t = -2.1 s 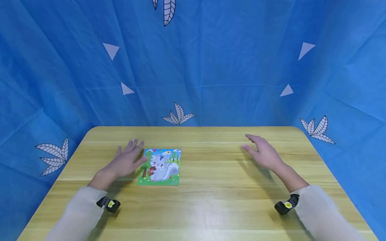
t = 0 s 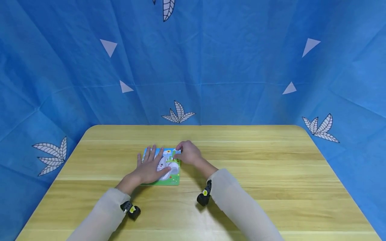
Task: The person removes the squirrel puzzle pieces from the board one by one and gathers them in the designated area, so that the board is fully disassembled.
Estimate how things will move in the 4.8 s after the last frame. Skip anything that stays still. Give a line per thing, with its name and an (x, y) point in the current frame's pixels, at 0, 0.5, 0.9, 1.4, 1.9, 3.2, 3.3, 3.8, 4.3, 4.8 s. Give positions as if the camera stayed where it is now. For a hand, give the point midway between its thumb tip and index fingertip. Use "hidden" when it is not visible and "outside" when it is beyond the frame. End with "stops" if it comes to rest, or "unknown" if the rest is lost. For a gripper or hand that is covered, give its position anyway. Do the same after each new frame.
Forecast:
puzzle piece with small trees and sky: (174, 155) (173, 154) (173, 155) (174, 155) (173, 154) (180, 151) (184, 150) (206, 145) (229, 144) (248, 150)
right hand: (177, 154) (177, 153) (177, 153) (176, 154) (177, 154) (184, 145) (189, 144) (210, 139) (233, 138) (250, 144)

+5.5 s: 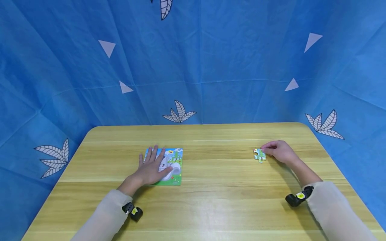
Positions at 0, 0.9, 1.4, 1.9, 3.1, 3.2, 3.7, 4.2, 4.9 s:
right hand: (261, 149) (261, 149) (254, 145) (231, 142) (178, 150) (177, 150) (174, 153) stops

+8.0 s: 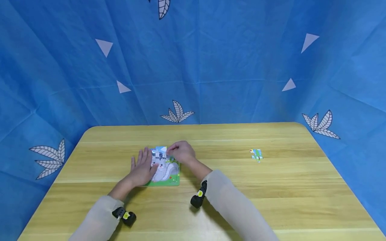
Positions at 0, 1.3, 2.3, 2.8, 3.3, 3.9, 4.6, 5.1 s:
puzzle piece with squirrel ear and sky: (160, 152) (198, 142) (238, 150) (239, 152) stops
right hand: (169, 152) (205, 141) (245, 148) (246, 152) (246, 153) (233, 147) (200, 145) (175, 148)

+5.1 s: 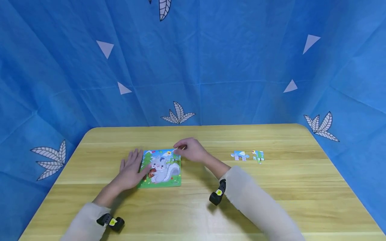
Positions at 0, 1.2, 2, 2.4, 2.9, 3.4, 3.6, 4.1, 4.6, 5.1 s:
puzzle piece with large green treetop: (149, 156) (149, 156) (149, 155) (149, 155) (149, 156) (150, 155) (151, 154) (152, 152) (155, 153) (172, 147)
right hand: (176, 150) (155, 160) (155, 159) (156, 159) (156, 159) (156, 159) (157, 158) (157, 155) (160, 152) (176, 146)

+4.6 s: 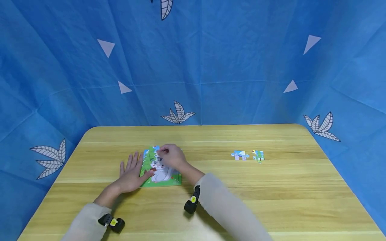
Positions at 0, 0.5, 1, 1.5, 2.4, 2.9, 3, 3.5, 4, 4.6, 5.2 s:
puzzle piece with large green treetop: (155, 152) (172, 147) (198, 148) (219, 149) (221, 156) stops
right hand: (160, 152) (177, 146) (202, 148) (223, 150) (226, 151) (216, 149) (212, 148) (189, 153) (176, 160) (175, 163) (176, 163)

